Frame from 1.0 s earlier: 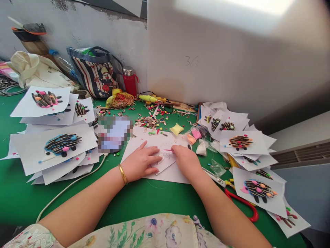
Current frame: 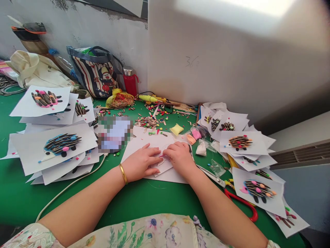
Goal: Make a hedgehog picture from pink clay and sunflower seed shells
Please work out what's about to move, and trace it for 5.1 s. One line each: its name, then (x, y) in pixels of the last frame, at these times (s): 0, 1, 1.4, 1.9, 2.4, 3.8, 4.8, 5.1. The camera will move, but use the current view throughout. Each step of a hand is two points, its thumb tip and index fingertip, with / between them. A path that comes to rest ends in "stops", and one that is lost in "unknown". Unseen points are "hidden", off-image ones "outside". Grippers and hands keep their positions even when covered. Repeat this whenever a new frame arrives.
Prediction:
pink plastic sculpting tool: (162, 157) (169, 161) (166, 160) (168, 160) (167, 162) (169, 162) stops
right hand: (167, 155)/(163, 155) (173, 161)/(170, 160) (169, 160)/(167, 162) (171, 162)/(168, 162) (172, 164)/(169, 164) (172, 163)/(168, 162) (174, 164)/(169, 159) (174, 163)/(169, 158)

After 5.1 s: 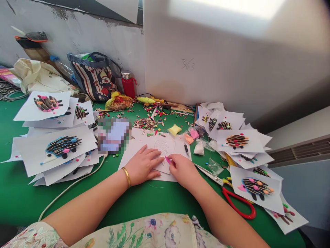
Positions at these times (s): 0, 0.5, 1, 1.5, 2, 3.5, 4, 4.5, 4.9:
pink plastic sculpting tool: (169, 161) (169, 160) (169, 161) (169, 162) (169, 166) (174, 172) (172, 168) (166, 178) (163, 181)
right hand: (172, 163)/(167, 158) (172, 162)/(167, 158) (173, 164)/(169, 162) (171, 166)/(167, 164) (169, 167)/(166, 166) (173, 167)/(169, 169) (172, 170)/(168, 168) (166, 174)/(164, 176) (165, 175)/(163, 176)

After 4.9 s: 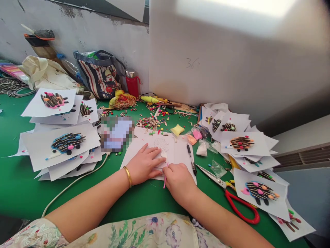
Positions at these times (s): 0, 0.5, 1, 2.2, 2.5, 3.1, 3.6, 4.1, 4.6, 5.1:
pink plastic sculpting tool: (165, 181) (165, 179) (169, 175) (164, 159) (164, 160) (167, 162) (176, 170) (176, 169) stops
left hand: (161, 173)/(165, 160) (162, 174)/(166, 162) (161, 176)/(166, 159) (159, 163)/(163, 155) stops
right hand: (167, 175)/(165, 176) (165, 174)/(164, 174) (169, 168)/(166, 169) (168, 164)/(165, 165) (169, 165)/(166, 166) (171, 166)/(167, 167) (173, 168)/(169, 169) stops

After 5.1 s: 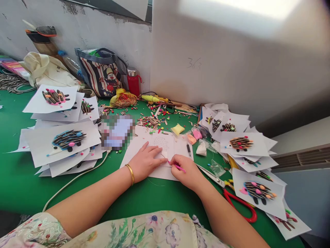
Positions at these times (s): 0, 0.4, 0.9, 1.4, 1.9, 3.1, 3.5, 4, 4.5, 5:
pink plastic sculpting tool: (178, 167) (180, 166) (182, 162) (182, 164) hidden hidden (185, 147) stops
small clear bag of black clay: (203, 131) (203, 131) (203, 131) (203, 131) (203, 131) (203, 131) (203, 132) (200, 129) (191, 129) (172, 152)
left hand: (160, 163)/(167, 160) (159, 163)/(168, 160) (158, 163)/(169, 161) (152, 159)/(167, 152) (153, 153)/(158, 145) (157, 165)/(164, 157) (155, 163)/(165, 150) (156, 162)/(164, 150) (164, 149)/(166, 142) (167, 148)/(165, 145)
right hand: (175, 167)/(171, 167) (176, 166)/(173, 167) (177, 159)/(174, 158) (183, 155)/(178, 149) (177, 160)/(171, 155) (176, 158)/(172, 152) (207, 137)/(208, 134) (204, 135)/(204, 134) (197, 135)/(195, 136) (172, 155)/(172, 145)

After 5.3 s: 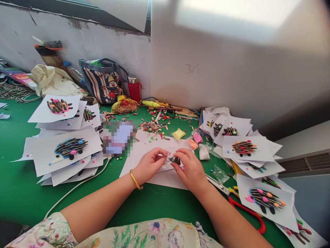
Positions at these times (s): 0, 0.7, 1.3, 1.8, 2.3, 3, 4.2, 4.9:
small clear bag of black clay: (174, 160) (172, 164) (171, 164) (170, 166) (169, 165) (170, 166) (169, 167) (173, 167)
left hand: (166, 158)/(167, 157) (165, 160)/(170, 161) (168, 166)/(173, 162) (168, 164)/(169, 165) (168, 164)/(166, 166) (170, 166)/(169, 166) (170, 167)/(168, 166) (170, 168)/(174, 167)
right hand: (174, 163)/(173, 156) (172, 167)/(171, 166) (174, 165)/(173, 163) (173, 166)/(172, 165) (172, 165)/(172, 167) (172, 166)/(172, 167) (170, 168)/(172, 168) (173, 169)/(177, 169)

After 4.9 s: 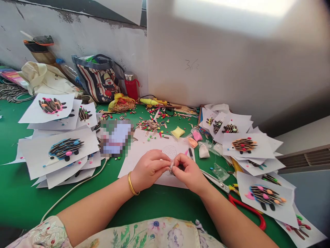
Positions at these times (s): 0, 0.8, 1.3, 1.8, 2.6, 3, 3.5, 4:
small clear bag of black clay: (172, 167) (172, 165) (194, 145) (199, 151) stops
left hand: (169, 168)/(173, 167) (168, 165)/(169, 165) (165, 159)/(166, 158) (167, 162)/(168, 164) (168, 161)/(169, 159) (168, 164)/(168, 167) (164, 157)/(162, 162) (165, 157)/(164, 164)
right hand: (172, 168)/(177, 169) (173, 165)/(176, 166) (198, 148)/(194, 148) (177, 164)/(169, 154) (174, 168)/(166, 153) (170, 168)/(164, 157) (170, 163)/(162, 151) (162, 164)/(159, 158)

